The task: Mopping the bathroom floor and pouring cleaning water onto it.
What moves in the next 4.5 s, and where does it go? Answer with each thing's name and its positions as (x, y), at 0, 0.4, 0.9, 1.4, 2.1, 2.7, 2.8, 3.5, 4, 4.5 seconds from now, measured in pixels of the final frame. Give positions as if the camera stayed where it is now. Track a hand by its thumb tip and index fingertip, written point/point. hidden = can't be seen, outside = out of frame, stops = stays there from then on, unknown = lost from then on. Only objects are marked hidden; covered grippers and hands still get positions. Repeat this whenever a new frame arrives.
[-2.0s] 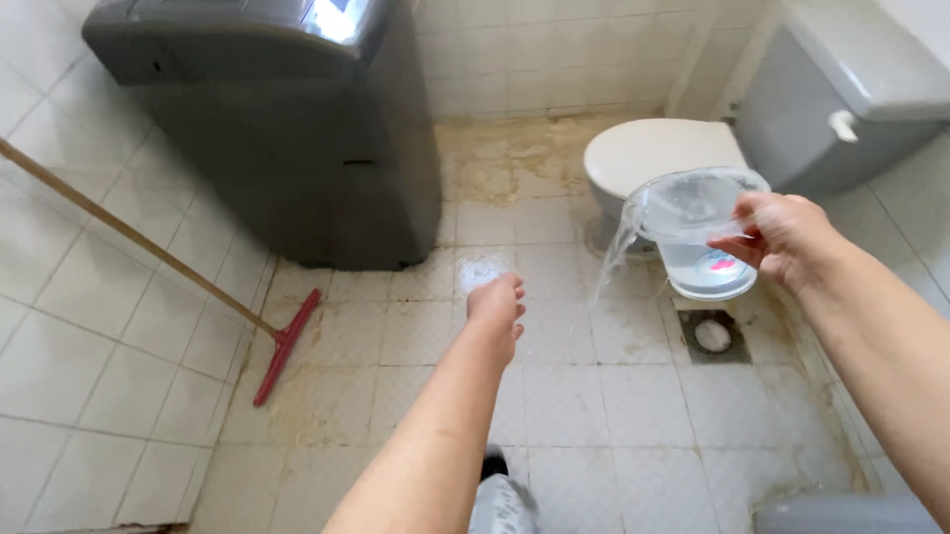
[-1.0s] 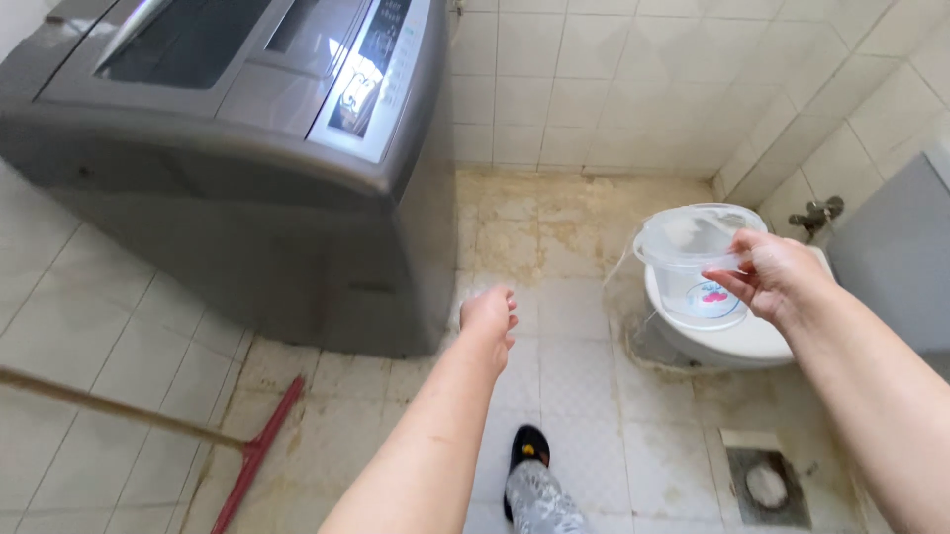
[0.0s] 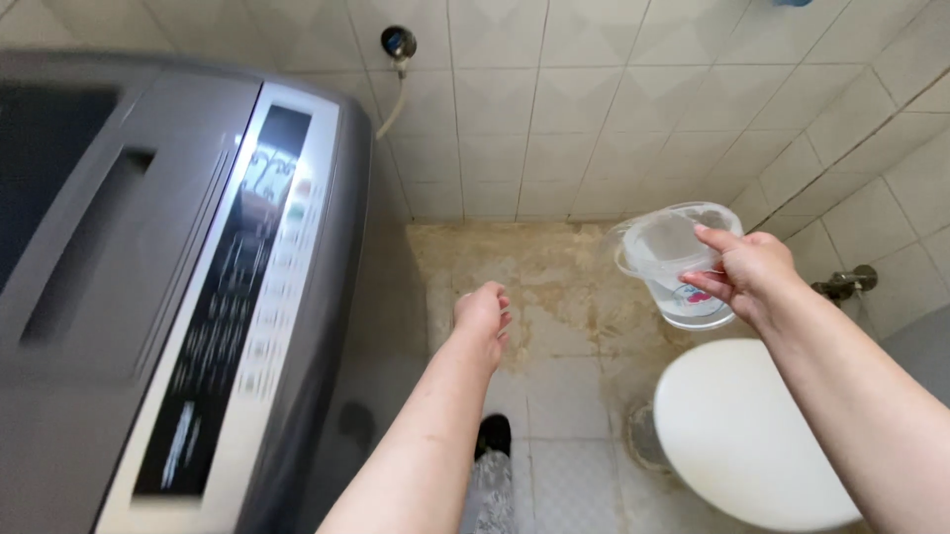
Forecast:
small clear plastic bucket: (681, 264) (655, 206) (656, 203) (673, 178) (724, 143) (741, 121) (734, 120) (683, 142) (618, 195) (683, 292)
left hand: (500, 288)/(500, 294) (475, 240)/(478, 248) (469, 223)/(471, 229) (479, 197)/(478, 207) (510, 176)/(509, 187) (508, 178)/(505, 186) (506, 178)/(504, 185) (501, 179)/(501, 189) (502, 184)/(502, 193) (542, 225)/(539, 231)
right hand: (703, 224)/(714, 246) (668, 169)/(696, 188) (662, 175)/(698, 187) (680, 163)/(715, 173) (692, 141)/(725, 141) (687, 142)/(718, 137) (680, 138)/(708, 142) (636, 153)/(664, 152) (646, 189)/(630, 207) (708, 307)/(692, 314)

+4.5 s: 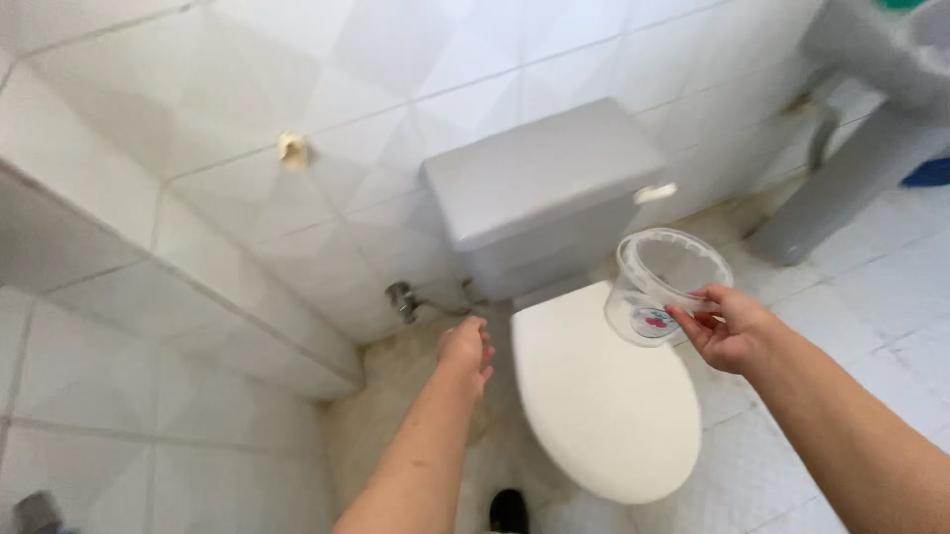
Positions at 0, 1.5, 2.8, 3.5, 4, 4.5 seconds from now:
small clear plastic bucket: (663, 286) outside hidden hidden outside outside
left hand: (483, 323)/(483, 329) outside unknown
right hand: (698, 286)/(691, 302) outside unknown

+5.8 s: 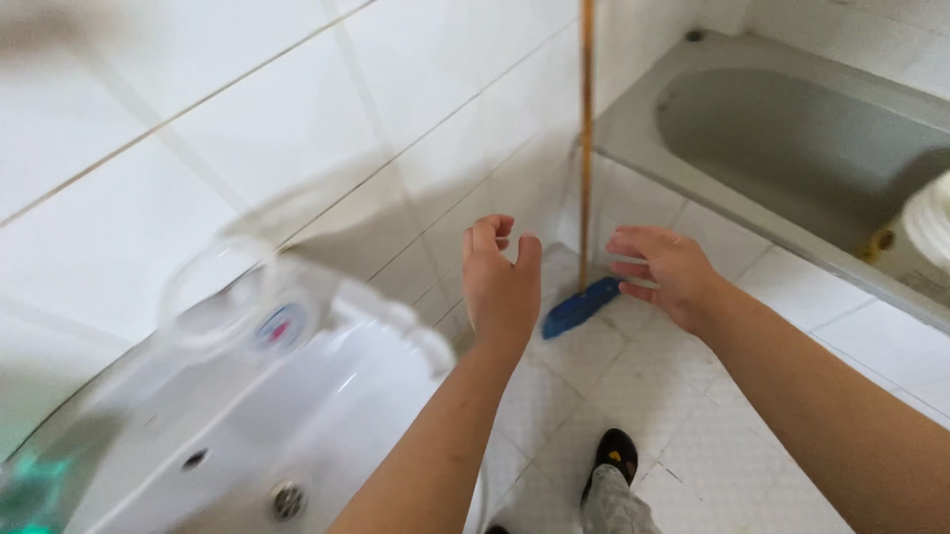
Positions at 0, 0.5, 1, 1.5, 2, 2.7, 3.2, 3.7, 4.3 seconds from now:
blue broom with wooden handle: (586, 148) (586, 148) (586, 148) (561, 82) (606, 92) (825, 215) (854, 347) (783, 344) (766, 339)
left hand: (530, 237)/(511, 225) (611, 166)/(594, 148) (601, 121)/(572, 112) (594, 72)/(546, 66) (630, 76)/(622, 72) (816, 227)/(813, 218) (885, 352)/(853, 342) (797, 345)/(787, 322) (776, 331)/(761, 309)
right hand: (623, 235)/(614, 231) (699, 179)/(688, 188) (661, 125)/(653, 126) (600, 57)/(599, 45) (616, 52)/(626, 45) (847, 213)/(847, 223) outside (874, 356)/(888, 360) (842, 344)/(854, 343)

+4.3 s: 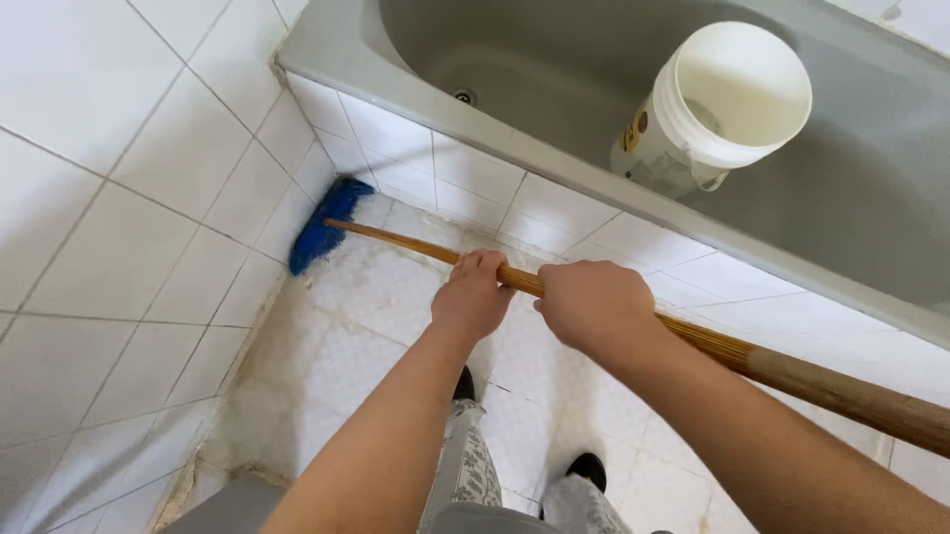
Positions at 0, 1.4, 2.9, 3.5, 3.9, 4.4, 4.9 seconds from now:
blue broom with wooden handle: (522, 280) (708, 376) (596, 401) outside outside outside outside
left hand: (513, 283)/(500, 259) (724, 405)/(696, 385) (608, 433)/(573, 387) outside outside outside outside
right hand: (541, 309)/(557, 299) outside (752, 529)/(719, 504) outside outside outside outside

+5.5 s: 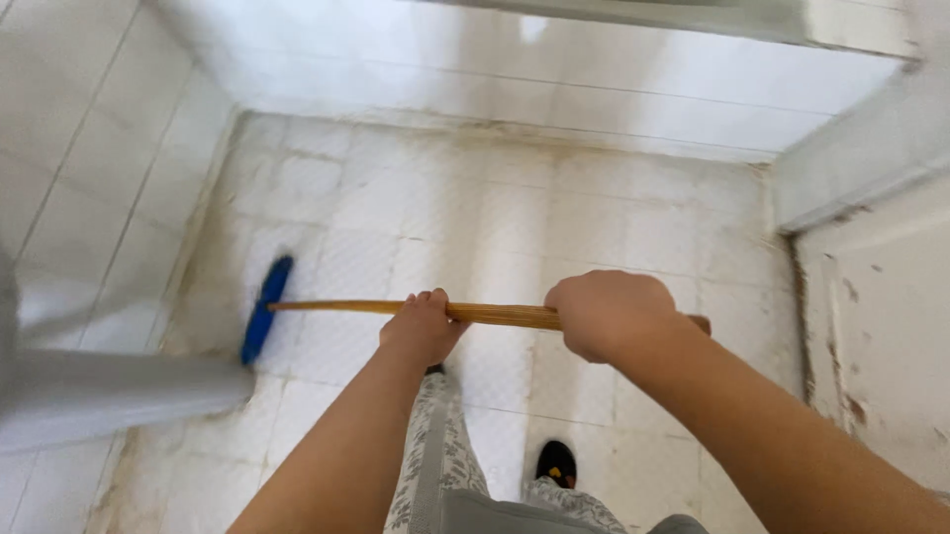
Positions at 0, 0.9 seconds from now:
blue broom with wooden handle: (468, 311) (677, 371)
left hand: (468, 318)/(441, 310) (664, 372)/(620, 358)
right hand: (587, 328)/(562, 325) (816, 423)/outside

